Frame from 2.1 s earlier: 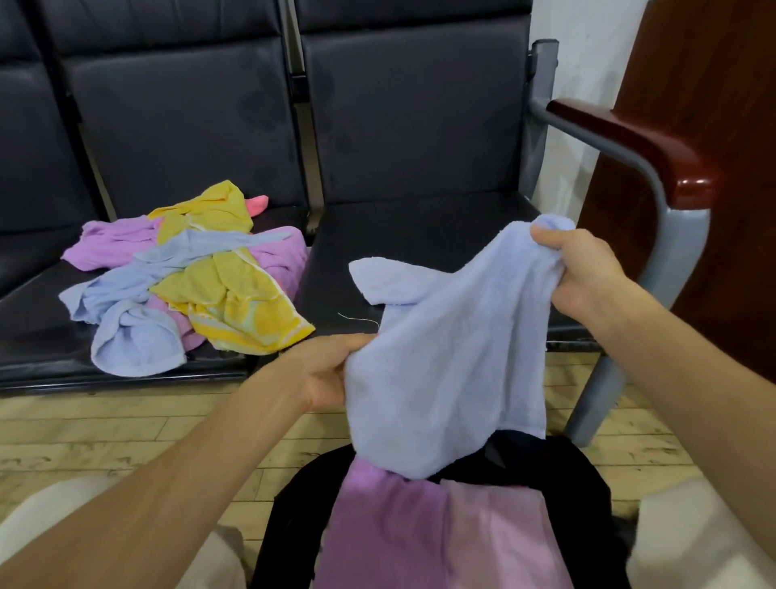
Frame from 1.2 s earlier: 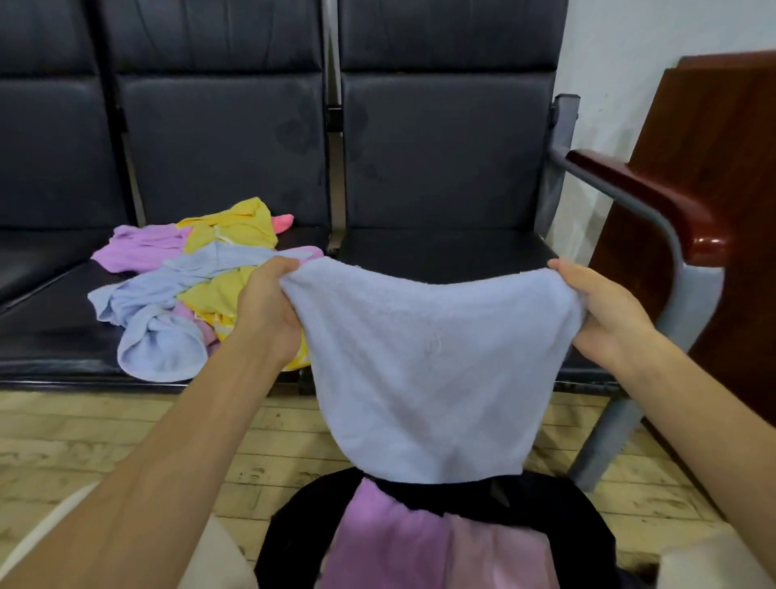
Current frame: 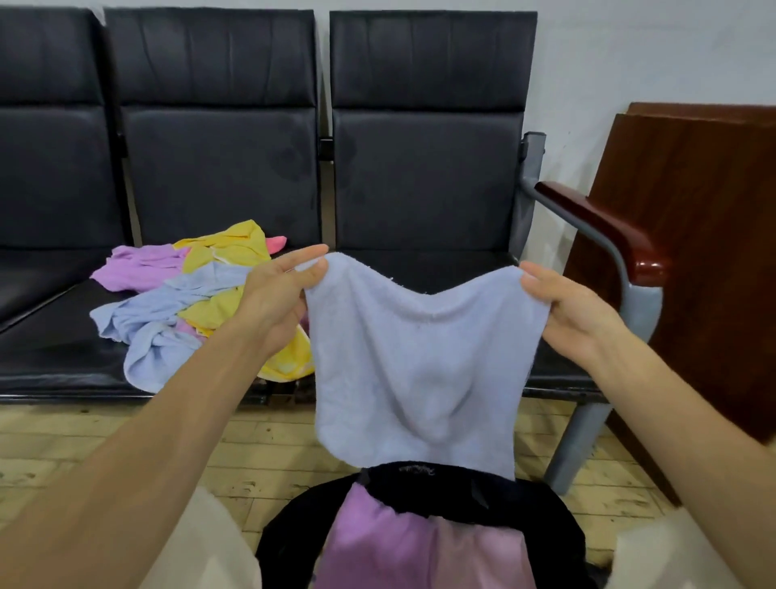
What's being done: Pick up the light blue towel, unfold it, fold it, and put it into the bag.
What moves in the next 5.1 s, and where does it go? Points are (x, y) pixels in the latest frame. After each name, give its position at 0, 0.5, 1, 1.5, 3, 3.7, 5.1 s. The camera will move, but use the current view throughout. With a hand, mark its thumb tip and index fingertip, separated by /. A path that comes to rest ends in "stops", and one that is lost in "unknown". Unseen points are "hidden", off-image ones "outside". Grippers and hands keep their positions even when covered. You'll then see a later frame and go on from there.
light blue towel: (424, 374) (440, 297) (435, 325) (439, 302) (427, 322) (420, 305) (427, 301)
left hand: (323, 261)/(327, 247) (277, 131)/(286, 125) (250, 105)/(245, 107) (255, 112)/(251, 116) (259, 148)/(258, 152) (246, 135)/(247, 145) (311, 193)/(315, 198)
right hand: (517, 279)/(515, 265) (647, 144)/(621, 143) (620, 138)/(616, 145) (606, 151)/(619, 170) (599, 210)/(603, 196) (598, 157)/(594, 145) (547, 185)/(544, 189)

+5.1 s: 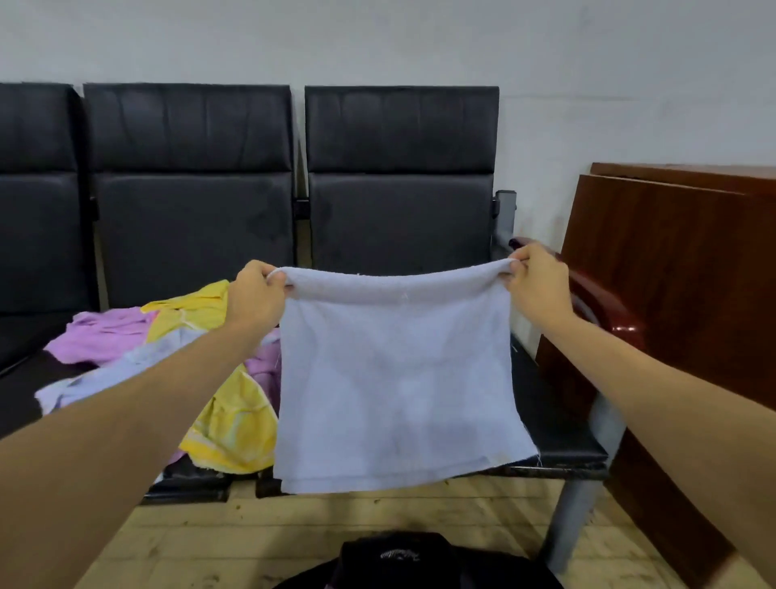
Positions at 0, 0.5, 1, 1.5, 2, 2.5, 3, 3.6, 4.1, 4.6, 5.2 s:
light blue towel: (399, 383) (399, 423) (396, 414) (397, 423) (392, 420) (405, 422) (432, 441) (475, 449) (467, 447) (449, 458) outside
left hand: (275, 273)/(280, 278) (328, 432)/(333, 416) (306, 391)/(309, 391) (299, 439)/(301, 446) (309, 422)/(271, 418) (323, 412)/(321, 404) (326, 390)/(329, 384) (497, 400)/(506, 426) (404, 432)/(427, 428) (392, 435)/(404, 426) (417, 577)/(418, 565)
right hand: (514, 262)/(512, 264) (490, 414)/(479, 403) (497, 388)/(490, 375) (506, 420)/(503, 420) (498, 410)/(505, 402) (488, 415)/(502, 425) (504, 416)/(504, 422) (510, 412)/(503, 420) (485, 380)/(498, 401) (471, 390)/(468, 396) (497, 573)/(488, 551)

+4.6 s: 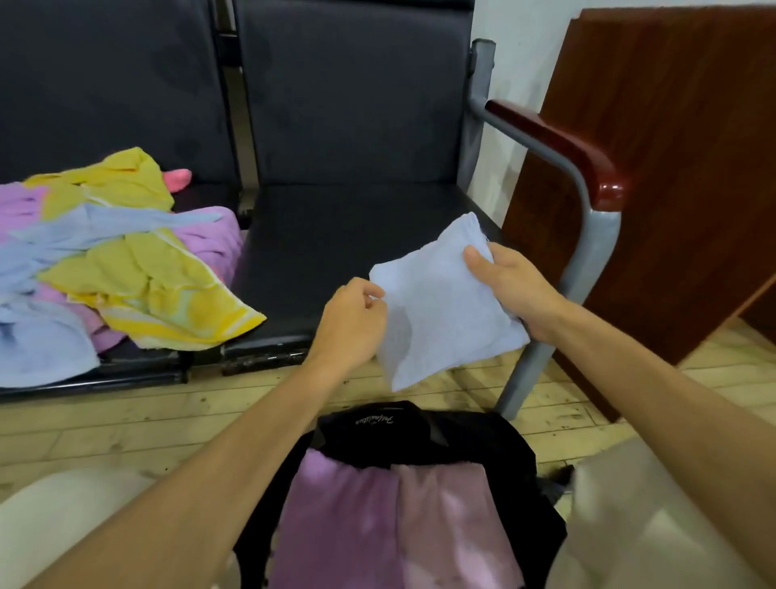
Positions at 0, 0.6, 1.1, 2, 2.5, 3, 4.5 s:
light blue towel: (444, 306) (453, 456) (460, 526) (461, 541) (462, 533) stops
light blue towel: (42, 255) (42, 255) (42, 255) (42, 255) (42, 255) (42, 255) (65, 263)
left hand: (373, 297)/(384, 289) (404, 425)/(403, 416) (416, 508)/(417, 499) (390, 503)/(404, 493) (277, 362)/(284, 335) (11, 294)/(25, 287) (35, 308)/(96, 281)
right hand: (461, 242)/(454, 254) (479, 414)/(468, 398) (485, 506)/(483, 463) (492, 485)/(501, 447) (348, 336)/(342, 327) (137, 308)/(142, 299) (108, 237)/(96, 226)

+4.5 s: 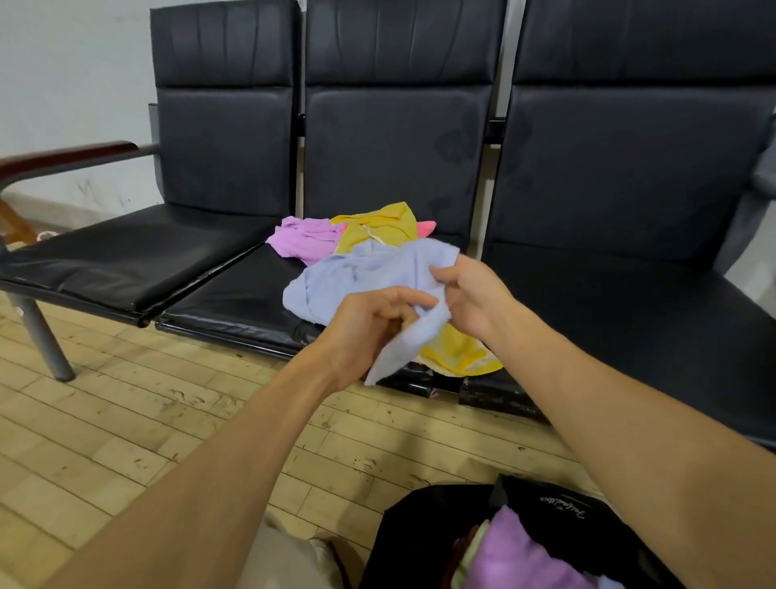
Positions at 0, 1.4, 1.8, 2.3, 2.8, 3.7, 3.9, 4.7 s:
light blue towel: (382, 285) (566, 366) (543, 367) (567, 389) (581, 413) (589, 442) (591, 442) (629, 441)
left hand: (397, 318)/(434, 308) (627, 432)/(633, 427) (582, 426)/(587, 432) (548, 408)/(520, 397) (590, 402)/(585, 412) (608, 363)/(582, 376) (538, 426)/(524, 387) (543, 310)/(562, 316)
right hand: (426, 275)/(416, 266) (660, 381)/(660, 401) (610, 407)/(617, 420) (664, 406)/(627, 389) (638, 427)/(604, 427) (697, 421)/(672, 400) (741, 439)/(754, 399) outside

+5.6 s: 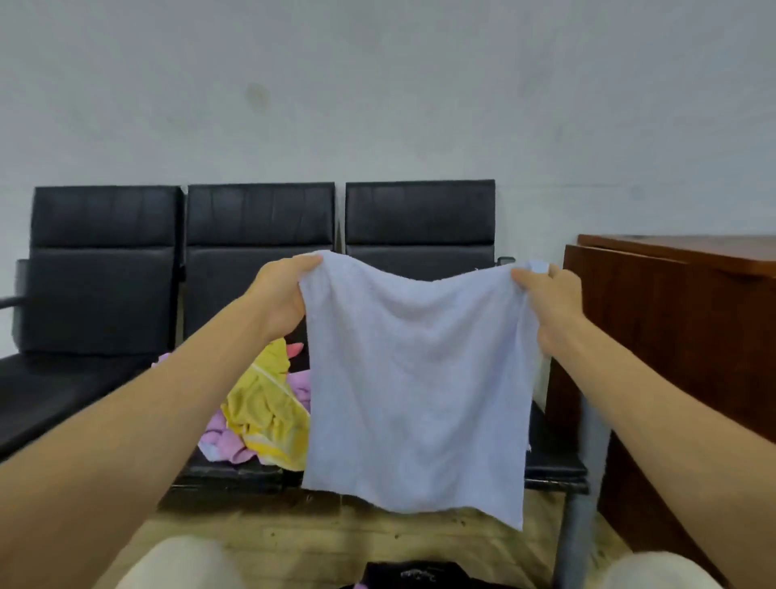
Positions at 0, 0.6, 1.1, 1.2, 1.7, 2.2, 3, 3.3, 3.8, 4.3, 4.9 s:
light blue towel: (418, 391) (423, 393) (404, 391) (407, 395) (406, 411) (400, 393) (416, 418) (415, 435) stops
left hand: (319, 259)/(329, 265) (288, 243)/(286, 245) (280, 268)/(272, 262) (283, 276)/(284, 269) (280, 283)/(288, 282) (286, 285)/(289, 288) (342, 355)/(344, 356) (343, 423)/(346, 422) (345, 426)/(356, 416) (332, 425)/(339, 434) (333, 430)/(328, 434)
right hand: (513, 266)/(520, 268) (527, 256)/(563, 241) (514, 276)/(511, 266) (517, 282)/(514, 271) (523, 284)/(524, 268) (509, 284)/(516, 282) (487, 346)/(477, 344) (486, 425)/(478, 429) (481, 421)/(476, 427) (500, 417)/(495, 424) (497, 434)/(503, 440)

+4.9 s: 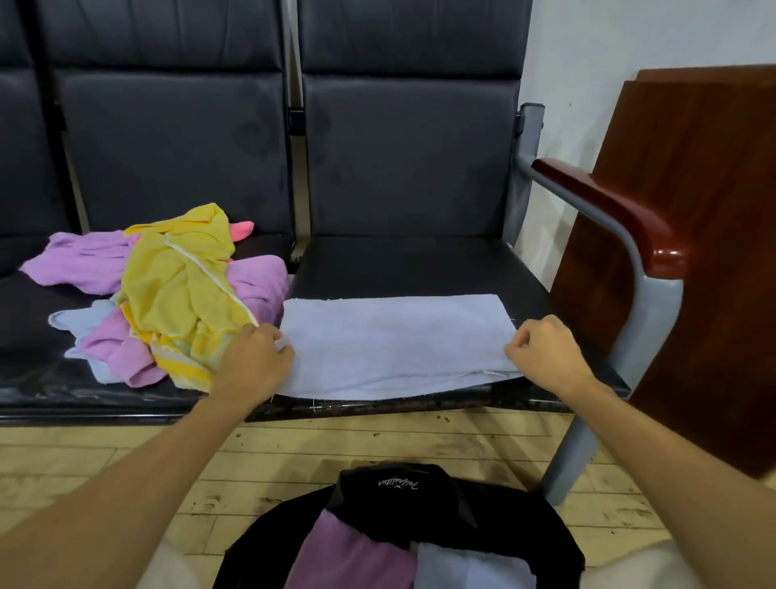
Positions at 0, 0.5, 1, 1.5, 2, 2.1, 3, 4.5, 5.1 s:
light blue towel: (398, 345) (396, 346) (406, 364) (429, 367) (478, 364) (482, 364) (413, 393) outside outside
left hand: (283, 342)/(277, 346) (303, 325)/(290, 329) (293, 330)/(294, 328) (323, 299)/(332, 310) (488, 306)/(489, 327) (497, 322)/(503, 341) (365, 371)/(380, 357) outside/(328, 551) (311, 588)/(309, 550)
right hand: (512, 345)/(520, 354) (491, 334)/(501, 348) (495, 346)/(500, 349) (509, 334)/(506, 339) (514, 338)/(509, 343) (516, 338)/(509, 345) (449, 336)/(452, 359) outside/(404, 570) outside/(387, 568)

